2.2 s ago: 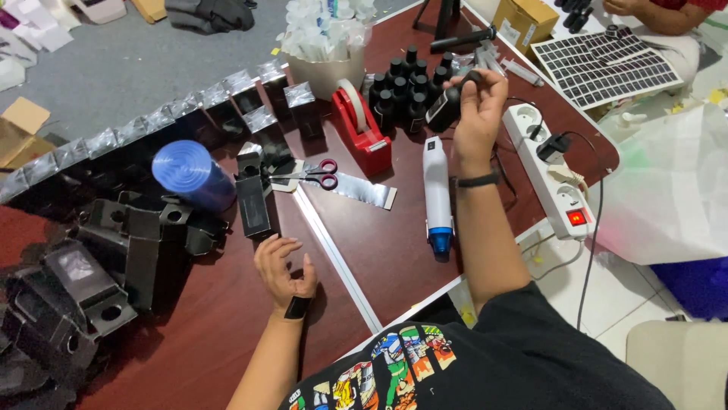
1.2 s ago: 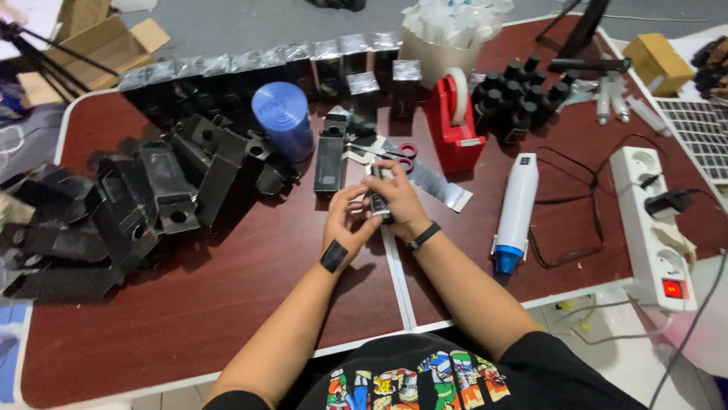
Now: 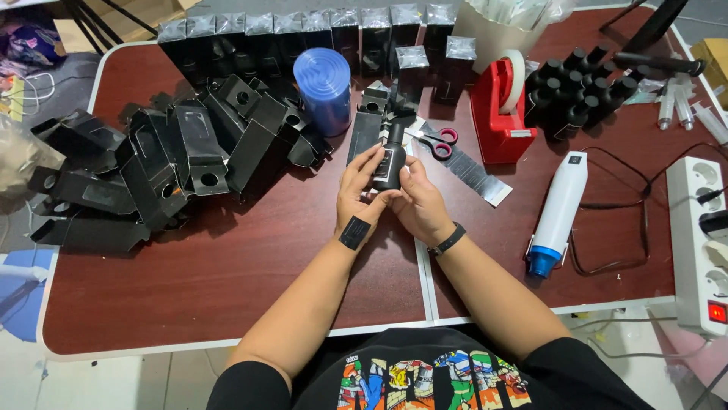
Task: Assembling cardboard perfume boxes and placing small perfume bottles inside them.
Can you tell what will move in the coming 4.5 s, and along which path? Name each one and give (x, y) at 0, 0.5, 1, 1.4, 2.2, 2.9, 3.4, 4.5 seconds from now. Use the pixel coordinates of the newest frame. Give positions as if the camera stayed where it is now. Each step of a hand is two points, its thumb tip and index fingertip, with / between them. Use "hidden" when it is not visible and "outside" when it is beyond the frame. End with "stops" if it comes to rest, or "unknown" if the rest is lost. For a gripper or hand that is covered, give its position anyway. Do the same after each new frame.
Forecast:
small black perfume bottle: (390, 161) (387, 165) (382, 164) (386, 158) (384, 162) (382, 173) (380, 175) (384, 171)
left hand: (402, 191)/(381, 150) (406, 197)/(377, 149) (400, 197)/(367, 148) (399, 193)/(371, 144) (368, 168)/(367, 147) (380, 171)/(373, 153) (373, 172)/(370, 159) (384, 181)/(379, 163)
right hand: (404, 171)/(394, 156) (403, 167)/(382, 152) (386, 179)/(376, 156) (391, 175)/(387, 151) (383, 177)/(389, 140) (390, 169)/(387, 152) (388, 174)/(385, 155) (395, 175)/(390, 154)

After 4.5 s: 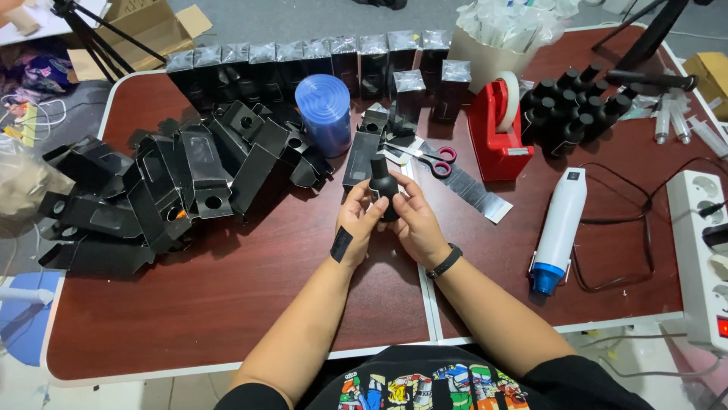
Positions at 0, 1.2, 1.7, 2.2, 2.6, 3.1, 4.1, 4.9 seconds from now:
left hand: (384, 200)/(380, 182) (375, 196)/(368, 181) (379, 196)/(372, 176) (372, 187)/(380, 174) (378, 198)/(373, 179) (379, 192)/(377, 175) (365, 189)/(380, 178) (368, 191)/(375, 179)
right hand: (395, 194)/(389, 173) (398, 193)/(382, 191) (401, 187)/(376, 192) (401, 190)/(366, 205) (398, 191)/(378, 188) (388, 195)/(380, 192) (385, 195)/(373, 194) (392, 193)/(379, 191)

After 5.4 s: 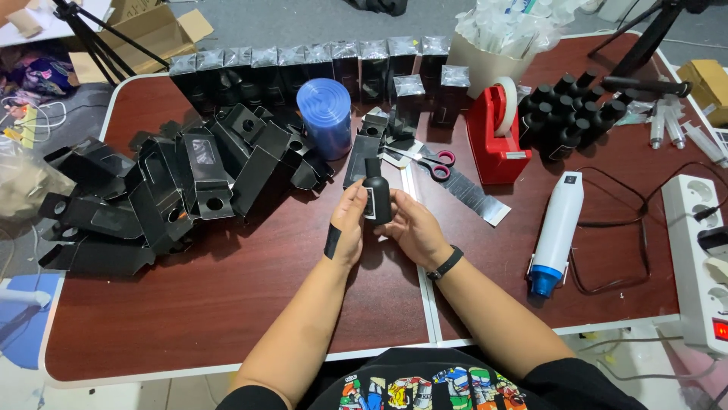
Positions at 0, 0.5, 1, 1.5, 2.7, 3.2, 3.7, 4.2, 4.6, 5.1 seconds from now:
left hand: (362, 188)/(370, 179) (379, 193)/(376, 177) (367, 184)/(378, 176) (373, 190)/(378, 176) (372, 194)/(370, 183) (373, 196)/(369, 182) (380, 200)/(377, 180) stops

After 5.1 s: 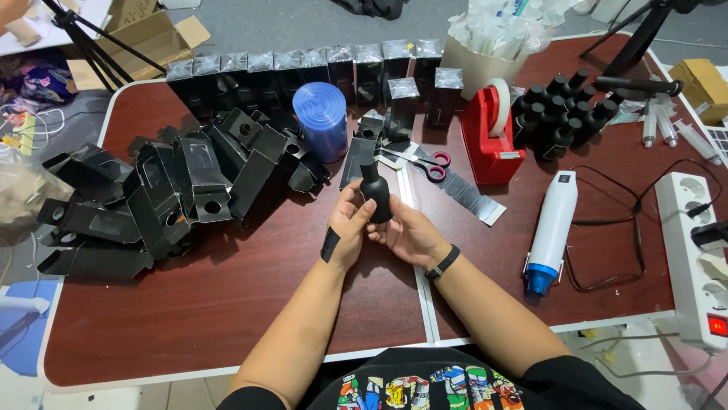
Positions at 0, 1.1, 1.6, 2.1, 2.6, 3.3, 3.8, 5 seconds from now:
small black perfume bottle: (375, 194) (370, 189) (383, 200) (382, 200) (380, 202) (382, 205) (402, 199) (421, 187)
black cardboard perfume box: (358, 157) (358, 157) (358, 157) (358, 157) (358, 157) (358, 157) (358, 157) (386, 182)
left hand: (373, 201)/(370, 183) (353, 186)/(368, 188) (372, 191)/(390, 196) (375, 192)/(386, 192) (392, 209)/(379, 192) (378, 195)/(387, 205) (358, 193)/(335, 169) (368, 205)/(355, 166)
right hand: (392, 191)/(370, 204) (370, 217)/(391, 190) (367, 232)/(404, 162) (365, 234)/(397, 160) (369, 235)/(396, 168) (392, 188)/(380, 172) (402, 182)/(393, 186) (396, 183)/(414, 174)

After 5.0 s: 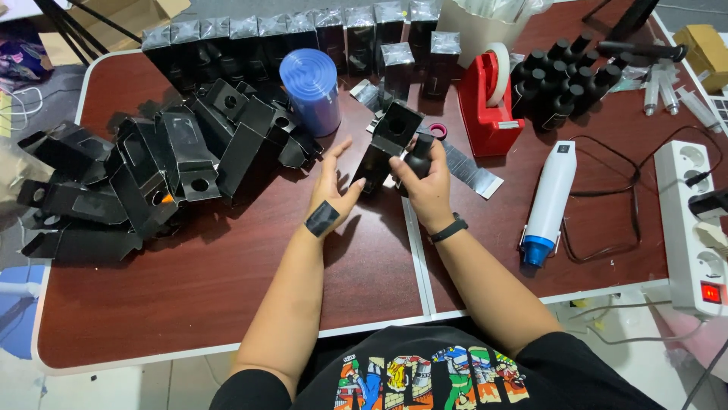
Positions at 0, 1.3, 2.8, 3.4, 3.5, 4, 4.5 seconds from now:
small black perfume bottle: (417, 159) (387, 154) (374, 125) (406, 173) (405, 179) (415, 176) (387, 146)
black cardboard perfume box: (381, 154) (357, 170) (364, 180) (360, 175) (361, 175) (357, 170) (367, 177)
left hand: (362, 180)/(348, 138) (351, 165)/(353, 169) (350, 177)/(357, 180) (355, 175)/(356, 179) (356, 175)/(355, 179) (345, 169)/(349, 173) (359, 178)/(360, 181)
right hand: (391, 155)/(410, 146) (373, 124)/(373, 124) (386, 116)/(388, 98) (383, 153)/(365, 157) (383, 156)/(365, 158) (390, 157)/(387, 156) (393, 105)/(389, 107)

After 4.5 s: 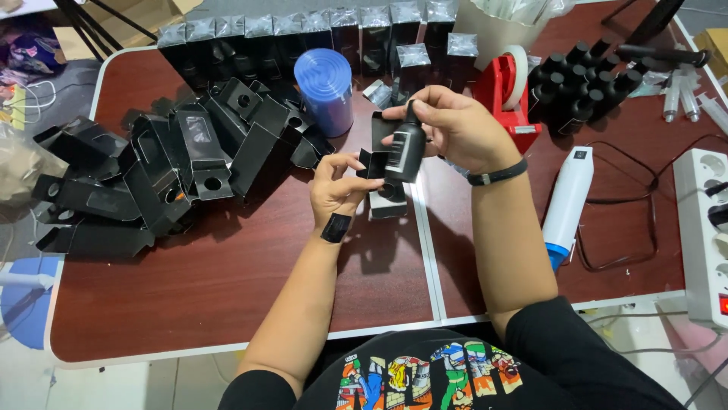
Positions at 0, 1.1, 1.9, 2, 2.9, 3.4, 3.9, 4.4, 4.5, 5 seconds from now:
small black perfume bottle: (405, 146) (376, 156) hidden hidden hidden hidden hidden hidden hidden hidden
left hand: (375, 178)/(376, 181) (355, 164)/(362, 155) (364, 166)/(364, 154) (366, 166)/(360, 152) (361, 180)/(371, 165) (379, 182)/(372, 176) stops
right hand: (412, 105)/(407, 106) (383, 160)/(372, 146) (381, 156)/(375, 157) (379, 141)/(377, 147) (387, 143)/(387, 139) (387, 152)/(384, 145) (386, 157)/(385, 153) (388, 151)/(392, 145) (388, 157)/(388, 153) (386, 156)/(389, 150)

